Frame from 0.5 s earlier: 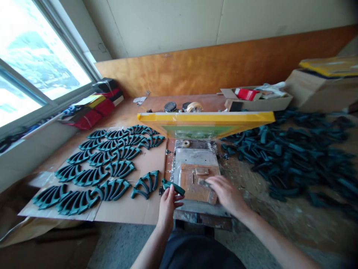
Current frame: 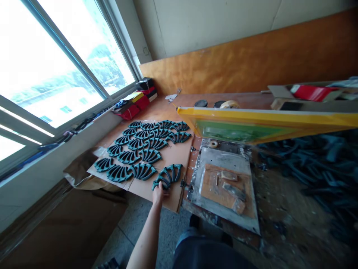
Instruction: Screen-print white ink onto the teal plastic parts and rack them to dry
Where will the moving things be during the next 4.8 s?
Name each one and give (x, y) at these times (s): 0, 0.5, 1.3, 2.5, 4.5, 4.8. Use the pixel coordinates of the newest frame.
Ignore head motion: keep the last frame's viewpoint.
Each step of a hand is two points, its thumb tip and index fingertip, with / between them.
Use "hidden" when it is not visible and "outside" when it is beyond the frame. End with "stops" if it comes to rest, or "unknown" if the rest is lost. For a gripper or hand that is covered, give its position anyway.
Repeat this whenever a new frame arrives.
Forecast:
screen printing frame with green mesh: (238, 127) (238, 127) (238, 127) (224, 174) (236, 125) (236, 125)
bunch of teal plastic handles: (171, 174) (173, 175) (174, 149) stops
teal plastic handle: (160, 182) (159, 182) (167, 150) hidden hidden hidden
teal plastic handle: hidden (299, 197) (243, 185) hidden (228, 172) (206, 179)
left hand: (160, 181)/(165, 187) (181, 178)/(171, 175) (181, 159)/(179, 153) (183, 154)/(190, 158) (200, 151)/(205, 156) (203, 178)/(206, 186)

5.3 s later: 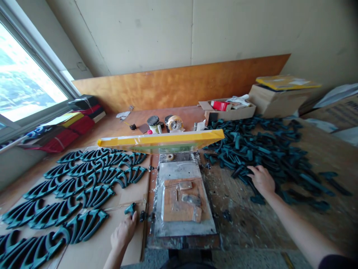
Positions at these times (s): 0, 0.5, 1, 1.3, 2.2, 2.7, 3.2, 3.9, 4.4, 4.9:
screen printing frame with green mesh: (168, 143) (168, 143) (172, 193) (175, 195) (176, 196) (175, 197) (176, 142) (176, 141) (176, 141) (177, 193)
small squeegee: (176, 158) (176, 158) (176, 158) (176, 172) (180, 191) (176, 165) hidden hidden hidden (178, 159)
teal plastic handle: (144, 211) (124, 217) stops
teal plastic handle: (250, 172) (193, 189) hidden hidden hidden hidden (180, 192) (118, 224) stops
teal plastic handle: hidden hidden hidden hidden hidden hidden hidden (224, 176) (191, 187) hidden
right hand: (249, 173)/(247, 169) (202, 188)/(195, 183) (201, 182)/(200, 181) (181, 176)/(177, 169) (187, 193)/(183, 197) (178, 167)/(174, 155) (190, 189)/(193, 191) (229, 177)/(222, 176) (191, 185)/(190, 181) (203, 180)/(197, 179)

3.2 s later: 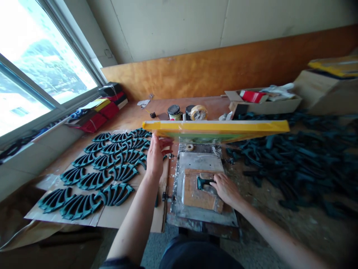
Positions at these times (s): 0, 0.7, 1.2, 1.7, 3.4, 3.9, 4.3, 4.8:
screen printing frame with green mesh: (207, 132) (204, 132) (204, 132) (201, 182) (207, 154) (206, 132) stops
teal plastic handle: (205, 182) (144, 199) (148, 200) stops
teal plastic handle: hidden (249, 174) (214, 179) hidden (208, 184) (188, 194) (138, 207) (142, 205)
teal plastic handle: hidden hidden hidden hidden hidden hidden (250, 169) (207, 182)
left hand: (156, 139)/(166, 139) (148, 196)/(149, 205) (156, 153)/(161, 155) (162, 175)/(168, 175) (153, 145)/(163, 144) (192, 190)/(197, 197) (143, 203)/(146, 212) (155, 167)/(156, 173)
right hand: (211, 181)/(214, 183) (256, 175)/(247, 173) (215, 177)/(213, 174) (228, 175)/(221, 172) (221, 166)/(224, 168) (202, 190)/(200, 190) (256, 171)/(250, 169) (213, 182)/(206, 180)

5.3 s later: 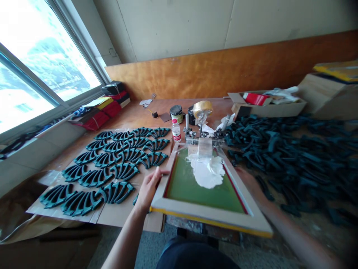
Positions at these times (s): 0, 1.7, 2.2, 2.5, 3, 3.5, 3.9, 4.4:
screen printing frame with green mesh: (205, 182) (211, 131) (214, 133) (214, 133) (214, 133) (204, 182) (198, 186) (199, 185)
small squeegee: (205, 147) (205, 147) (205, 147) (205, 147) (205, 147) (205, 147) (204, 169) (206, 189)
teal plastic handle: hidden (207, 184) (177, 193) (131, 213) (135, 213) stops
left hand: (162, 169)/(169, 171) (158, 132)/(167, 132) (178, 189)/(182, 195) (140, 198)/(145, 207) (149, 171)/(151, 177) (160, 169)/(168, 169) (171, 191)/(168, 182) (171, 190)/(169, 184)
right hand: (227, 173)/(223, 169) (218, 180)/(222, 179) (211, 187)/(208, 187) (249, 174)/(251, 172) (222, 180)/(215, 174) unknown

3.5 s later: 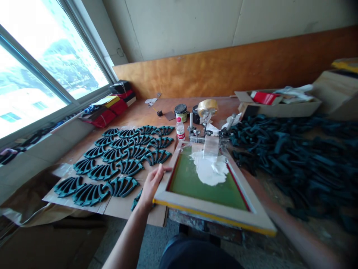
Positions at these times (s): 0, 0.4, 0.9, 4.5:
screen printing frame with green mesh: (207, 179) (201, 184) (202, 184) (218, 131)
small squeegee: (211, 146) (207, 167) (209, 187) hidden
teal plastic handle: (158, 189) (158, 189) (158, 189) (166, 174)
teal plastic handle: (152, 193) (152, 193) (152, 193) (161, 174)
teal plastic handle: (146, 198) (146, 198) (146, 198) (155, 172)
teal plastic handle: (136, 202) (136, 202) (136, 202) (150, 172)
left hand: (163, 165)/(171, 166) (174, 187)/(171, 179) (174, 187)/(172, 181) (162, 183)/(158, 175)

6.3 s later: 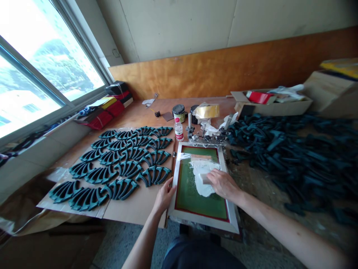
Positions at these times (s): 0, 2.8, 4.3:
screen printing frame with green mesh: (202, 184) (207, 182) (213, 153)
small squeegee: (206, 178) (208, 151) (208, 151)
left hand: (175, 186)/(173, 179) (165, 169)/(171, 168) (159, 141)/(169, 143)

